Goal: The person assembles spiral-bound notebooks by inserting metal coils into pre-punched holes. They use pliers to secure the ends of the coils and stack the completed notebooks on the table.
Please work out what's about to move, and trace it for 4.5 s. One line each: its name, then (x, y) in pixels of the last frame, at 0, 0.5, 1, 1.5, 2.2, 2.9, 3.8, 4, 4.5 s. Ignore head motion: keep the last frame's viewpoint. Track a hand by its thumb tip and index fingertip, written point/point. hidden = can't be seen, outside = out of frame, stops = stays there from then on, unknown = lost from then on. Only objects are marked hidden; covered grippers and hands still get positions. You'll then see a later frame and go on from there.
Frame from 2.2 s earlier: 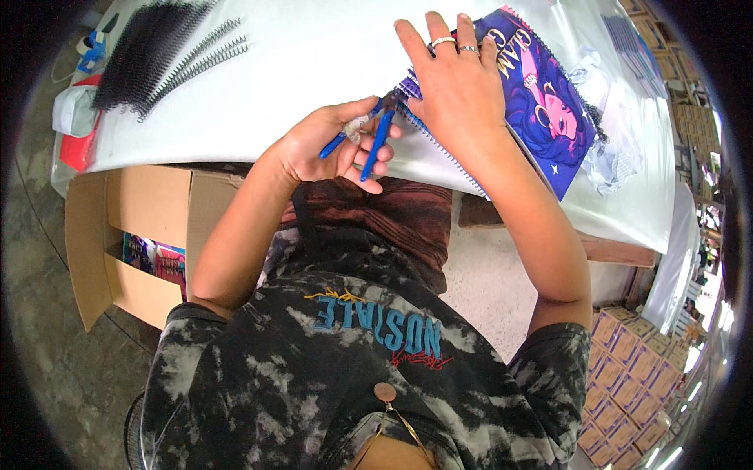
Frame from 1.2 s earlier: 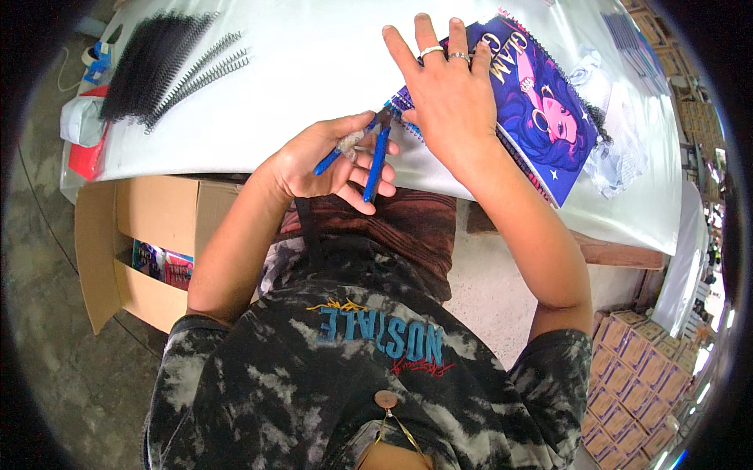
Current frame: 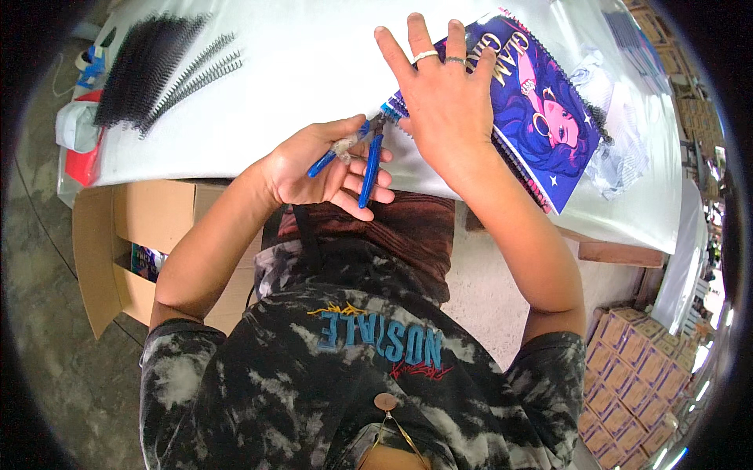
blue-handled pliers: (361, 148) (360, 151) (291, 65) (281, 75) stops
stack of dark purple spiral notebooks: (514, 113) (514, 113) (514, 113) (511, 97) (528, 83) (504, 127) (502, 139) (493, 124) (539, 47)
dark purple spiral notebook with blue back: (387, 110) (387, 110) (387, 110) (450, 159) outside (536, 77) (528, 76) (529, 76) (546, 35)
left hand: (359, 114)/(392, 159) (365, 116)/(372, 159) (299, 100)/(286, 62) (414, 96)/(421, 101) outside (500, 13)/(475, 4) (511, 100)/(536, 72) (462, 30)/(424, 10) (505, 15)/outside
right hand: (416, 85)/(391, 29) (412, 84)/(390, 29) (508, 69)/outside (555, 71)/(535, 74) (575, 104)/(555, 93) (613, 87)/(573, 58) (585, 78)/(562, 61) (594, 95)/(572, 78) (584, 76)/(576, 54)

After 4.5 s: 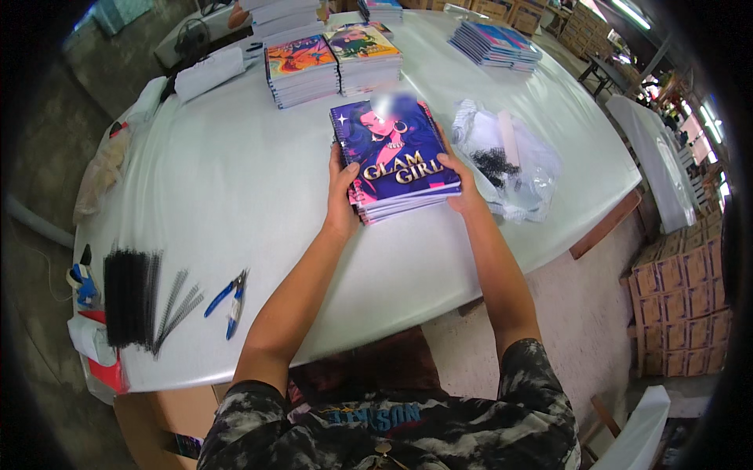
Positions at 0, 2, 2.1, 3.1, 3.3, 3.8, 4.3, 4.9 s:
stack of dark purple spiral notebooks: (395, 164) (398, 98) stops
dark purple spiral notebook with blue back: (394, 148) (387, 87) stops
cardboard box with flaps: (187, 445) (187, 445) (187, 445) (195, 452) (194, 451) (196, 450) (207, 446) (179, 452)
stack of colorful unbound notebooks: hidden (208, 451) (208, 451) (210, 425) (208, 425) (206, 426) (188, 425) (176, 447)
left hand: (352, 164)/(343, 144) (212, 436)/(208, 432) (219, 437)/(217, 435) (217, 412)/(218, 405) (216, 421)/(218, 415) (213, 416)/(217, 410) (181, 422)/(185, 417) (185, 430)/(188, 414)
right hand: (444, 155)/(435, 131) (414, 159)/(443, 134) (401, 171)/(429, 139) (195, 398)/(187, 401) (198, 395)/(187, 400) (202, 400)/(191, 401) (203, 397)/(189, 391) (193, 403)/(190, 391)

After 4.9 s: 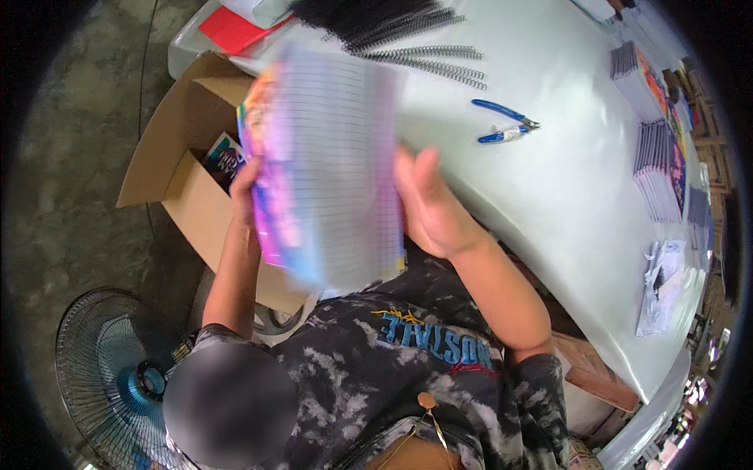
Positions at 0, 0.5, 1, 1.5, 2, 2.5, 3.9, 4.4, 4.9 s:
cardboard box with flaps: (212, 176) (257, 187) (274, 174) stops
stack of colorful unbound notebooks: (324, 170) (458, 215) (580, 242) (576, 237) (575, 235) (576, 235) (584, 158) (601, 161) (601, 161)
stack of colorful unbound notebooks: hidden (297, 172) (306, 181) (294, 182) (281, 184) (264, 187) (602, 131) (601, 115) (601, 115)
colorful notebook with blue-pink back: hidden hidden hidden hidden hidden hidden (633, 137) (635, 169) (572, 216)
left hand: (258, 158)/(275, 145) (203, 110)/(216, 95) (304, 174)/(299, 161) (293, 176)/(285, 163) (281, 184)/(273, 171) (252, 167)/(240, 160) (593, 150)/(636, 129) (594, 174)/(608, 171) (526, 176)/(542, 162)
right hand: (432, 149)/(354, 126) (529, 251)/(501, 220) (606, 274)/(595, 252) (605, 269)/(593, 247) (601, 269)/(590, 247) (602, 264)/(592, 242) (636, 151)/(622, 135) (624, 248)/(634, 232) (595, 247)/(602, 239)

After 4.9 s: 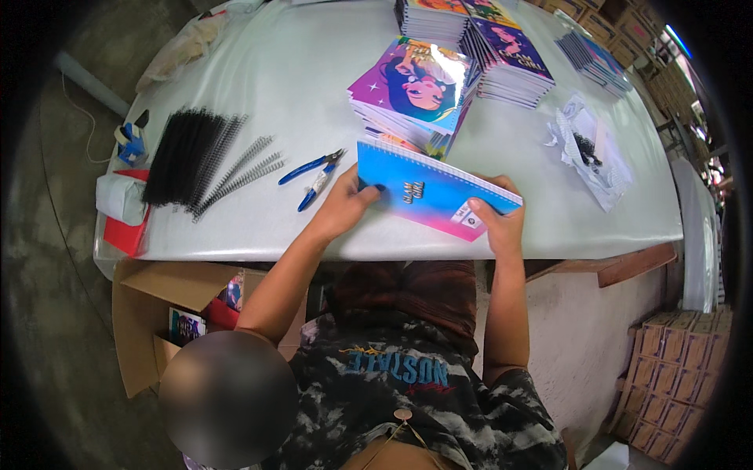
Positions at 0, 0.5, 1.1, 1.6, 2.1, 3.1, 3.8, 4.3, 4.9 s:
colorful notebook with blue-pink back: (435, 192) (434, 188) (424, 209) (429, 186) (467, 207) (413, 190) (426, 184) stops
black spiral coil: hidden hidden hidden hidden hidden (217, 153) (302, 143) (270, 141) (344, 136)
left hand: (379, 194)/(386, 171) (370, 198)/(380, 178) (366, 195)/(371, 170) (373, 183)/(384, 166) (434, 278)/(447, 253) (213, 167)/(202, 166) (259, 152)/(296, 133) (273, 135)/(276, 133) (343, 140)/(339, 151)
right hand: (471, 197)/(476, 185) (468, 191)/(473, 169) (477, 226)/(469, 210) (469, 191)/(468, 182) (438, 260)/(499, 201) (453, 207)/(448, 189) (466, 199)/(467, 176) stops

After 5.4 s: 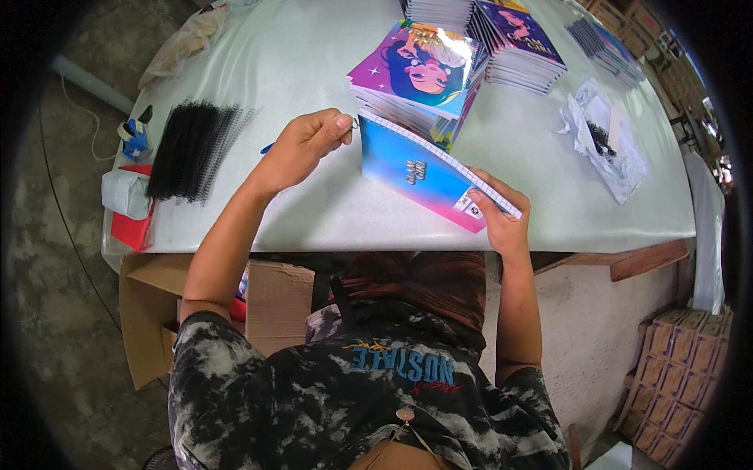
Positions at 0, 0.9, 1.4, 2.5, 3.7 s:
colorful notebook with blue-pink back: (431, 173) (412, 195) (406, 202) (394, 208) (402, 210)
black spiral coil: (351, 122) (326, 144) (324, 151) (246, 171) (324, 157)
left hand: (349, 118)/(344, 145) (330, 150)/(336, 130) (349, 166)/(341, 99) (338, 161)/(306, 159) (356, 174)/(320, 155)
right hand: (471, 193)/(469, 170) (452, 215)/(445, 192) (441, 226)/(438, 200) (428, 225)/(422, 203) (428, 228)/(429, 202)

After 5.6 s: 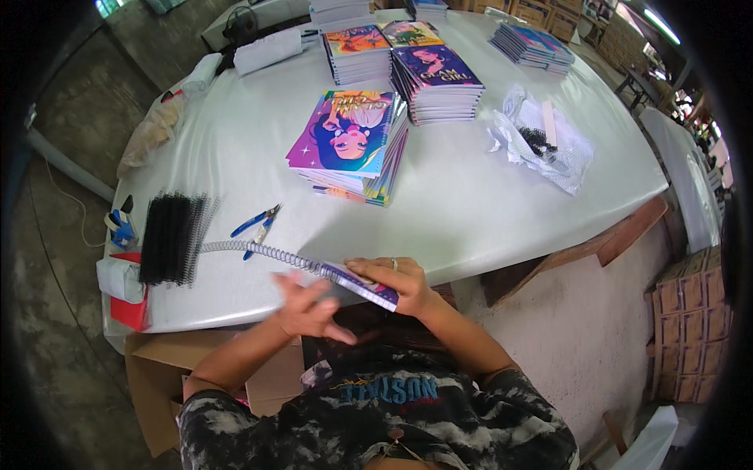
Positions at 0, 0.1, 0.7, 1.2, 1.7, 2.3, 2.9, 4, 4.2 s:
colorful notebook with blue-pink back: (351, 282) (334, 290) (310, 265) (313, 266) (311, 251) (407, 262) (449, 201) (428, 205) (428, 205)
black spiral coil: (271, 251) (276, 262) (267, 246) (293, 256) (307, 235) (437, 235) (462, 164) (440, 176) (440, 176)
colorful notebook with blue-pink back: (347, 129) (347, 129) (347, 129) (347, 129) (347, 129) (347, 129) (347, 129) (360, 243) (361, 241)
left hand: (350, 331)/(315, 271) (348, 317)/(304, 252) (349, 308)/(312, 248) (364, 327)/(315, 259) (383, 335)/(356, 280) (385, 229)/(390, 220) (383, 169)/(372, 125) (191, 268)/(185, 268) (195, 265)/(189, 269)
right hand: (359, 287)/(351, 265) (352, 291)/(344, 270) (346, 278)/(336, 256) (337, 283)/(323, 260) (348, 274)/(340, 240) (412, 239)/(415, 233) (446, 177)/(448, 145) (391, 253)/(383, 238) (390, 251)/(381, 232)

